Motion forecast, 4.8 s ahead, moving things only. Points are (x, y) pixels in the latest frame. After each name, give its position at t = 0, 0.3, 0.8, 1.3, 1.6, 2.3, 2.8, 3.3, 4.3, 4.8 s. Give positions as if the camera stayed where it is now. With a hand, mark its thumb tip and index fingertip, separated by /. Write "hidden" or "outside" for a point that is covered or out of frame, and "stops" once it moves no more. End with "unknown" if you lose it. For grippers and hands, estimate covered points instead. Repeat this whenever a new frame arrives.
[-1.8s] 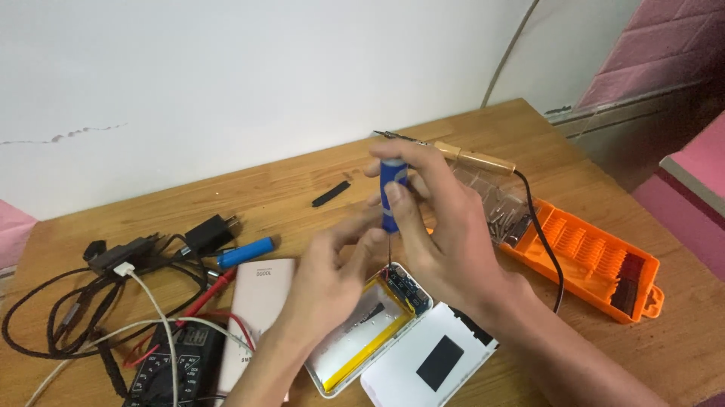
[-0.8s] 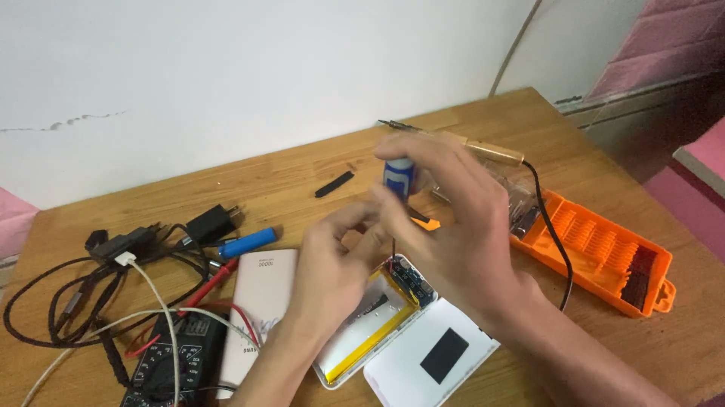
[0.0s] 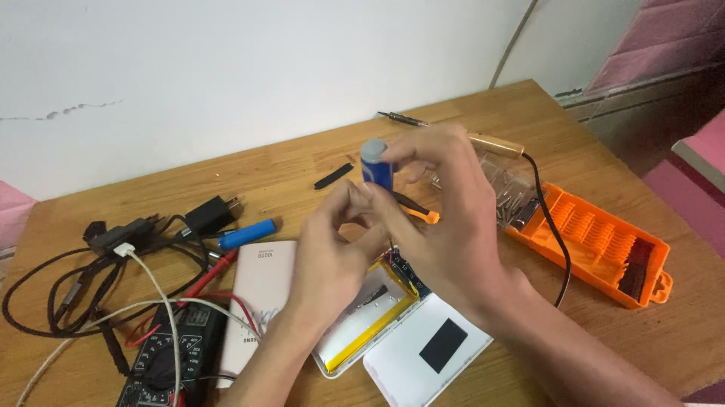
blue screwdriver with grey cap: (379, 181) (375, 181) (392, 185) (376, 179) (398, 195) (399, 199) (384, 188) (396, 185) (390, 187) (397, 185)
left hand: (389, 219)/(373, 225) (380, 220)/(365, 225) (393, 212)/(411, 215) (382, 215)/(407, 191) (383, 228)/(387, 226) (385, 206)/(411, 217) (380, 207)/(405, 193) (398, 226)/(386, 225) (402, 216)/(398, 210) (388, 214)/(394, 214)
right hand: (365, 178)/(388, 159) (353, 191)/(371, 142) (386, 191)/(406, 139) (372, 188)/(361, 135) (371, 177)/(379, 162) (363, 186)/(379, 162) (377, 180)/(366, 147) (372, 179)/(395, 137) (379, 172)/(372, 140) (368, 186)/(379, 141)

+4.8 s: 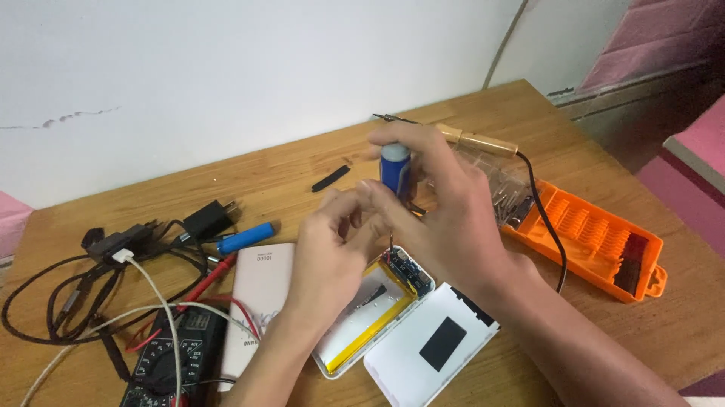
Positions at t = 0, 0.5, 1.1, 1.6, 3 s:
left hand: (386, 214)/(392, 214) (381, 221)/(396, 211) (398, 223)/(391, 228) stops
right hand: (365, 186)/(374, 142) (385, 180)/(369, 148) (365, 191)/(378, 151) (370, 178)/(381, 149) (364, 182)/(373, 135)

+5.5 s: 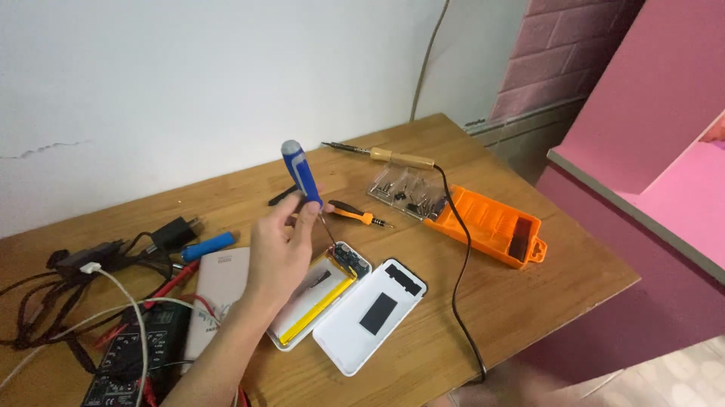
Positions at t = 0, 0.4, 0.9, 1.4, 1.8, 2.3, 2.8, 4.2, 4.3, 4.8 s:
blue screwdriver with grey cap: (307, 184) (340, 194) (293, 183) (301, 189) (313, 178) (316, 177) (309, 178) (304, 180) (313, 183) (312, 195)
left hand: (318, 202)/(327, 191) (337, 218)/(330, 229) (306, 207)/(307, 216) (311, 214)/(324, 217) (322, 217)/(329, 206) (330, 210)/(333, 202) (316, 204)/(331, 200) (313, 213)/(326, 218) (320, 215)/(326, 204) (315, 210)/(336, 205)
right hand: (468, 395)/outside (314, 193)/(332, 141) (277, 178)/(262, 161) (289, 179)/(266, 147) (278, 181)/(281, 140) (289, 173)/(288, 171) (298, 169)/(277, 165) (293, 175)/(275, 171) (280, 175)/(279, 169) (301, 169)/(289, 169)

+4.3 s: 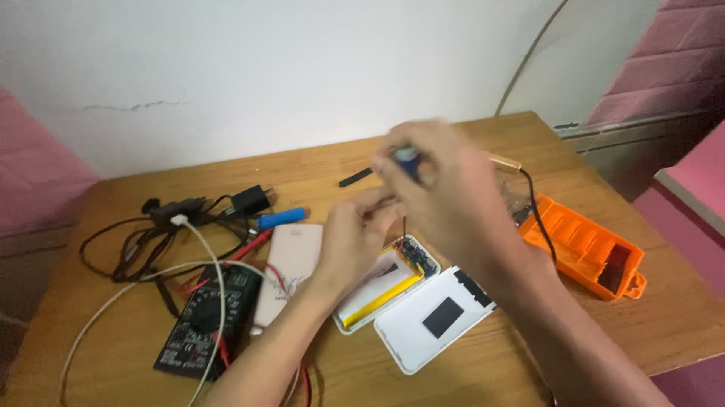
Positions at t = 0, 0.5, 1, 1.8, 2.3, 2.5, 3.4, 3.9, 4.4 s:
left hand: (403, 207)/(409, 197) (404, 203)/(425, 200) (422, 213)/(405, 210) (412, 201)/(421, 203) (414, 205)/(407, 209) (394, 196)/(392, 218) (400, 206)/(415, 204) (400, 202)/(419, 205) (387, 220)/(397, 219)
right hand: (381, 163)/(379, 156) (405, 160)/(390, 157) (396, 169)/(391, 147) (394, 157)/(393, 145) (385, 160)/(380, 142) (396, 154)/(374, 144) (390, 163)/(376, 162) (408, 154)/(390, 152) (378, 146)/(365, 152)

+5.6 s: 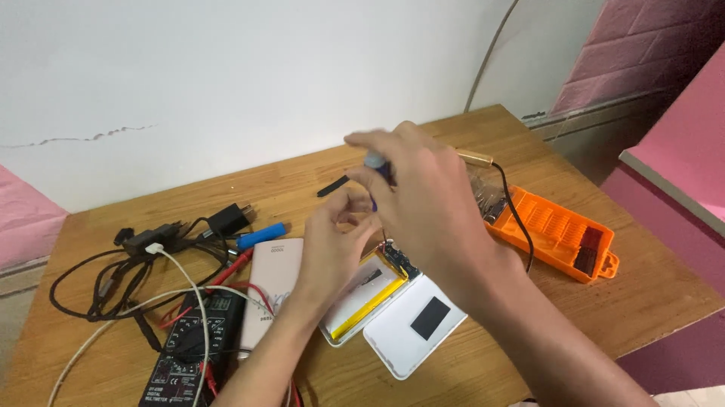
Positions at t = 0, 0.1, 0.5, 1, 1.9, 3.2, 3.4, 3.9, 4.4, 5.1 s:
left hand: (386, 211)/(387, 204) (380, 208)/(394, 195) (385, 215)/(396, 212) (373, 208)/(393, 201) (386, 210)/(396, 204) (379, 207)/(391, 196) (377, 212)/(393, 222) (389, 215)/(389, 218) (380, 207)/(401, 200) (381, 205)/(397, 211)
right hand: (355, 171)/(347, 142) (364, 163)/(354, 150) (361, 175)/(353, 168) (364, 164)/(355, 157) (358, 169)/(351, 167) (364, 164)/(364, 149) (376, 174)/(363, 173) (369, 160)/(373, 168) (379, 157)/(364, 167) (356, 163)/(347, 176)

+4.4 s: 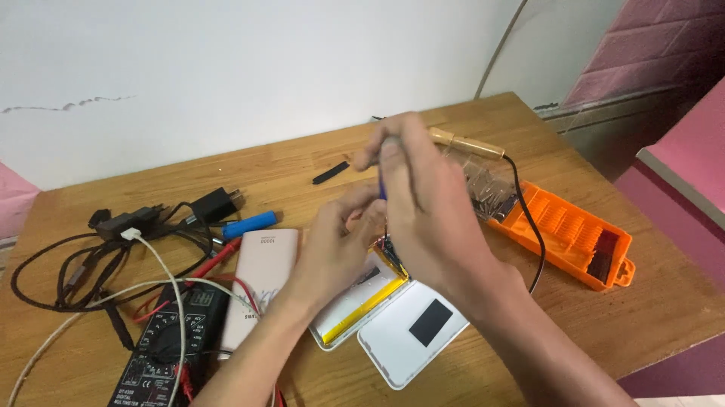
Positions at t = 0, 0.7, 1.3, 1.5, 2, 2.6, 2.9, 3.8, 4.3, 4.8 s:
blue screwdriver with grey cap: (383, 183) (381, 169) (383, 166) (391, 174) (387, 158) (388, 181) (384, 177) (370, 164) (387, 173) (392, 171)
left hand: (384, 201)/(407, 194) (385, 199)/(403, 206) (379, 209)/(392, 200) (386, 210)/(404, 201) (372, 201)/(378, 182) (391, 208)/(389, 211) (381, 200)/(381, 193) (374, 201)/(384, 201) (390, 200)/(393, 198) (386, 195)/(396, 204)
right hand: (388, 144)/(368, 155) (359, 149)/(347, 165) (373, 161)/(359, 158) (364, 168)/(364, 169) (375, 145)/(354, 139) (361, 158)/(347, 131) (374, 159)/(354, 145) (374, 147)/(350, 152) (378, 144)/(373, 143) (354, 153)/(357, 174)

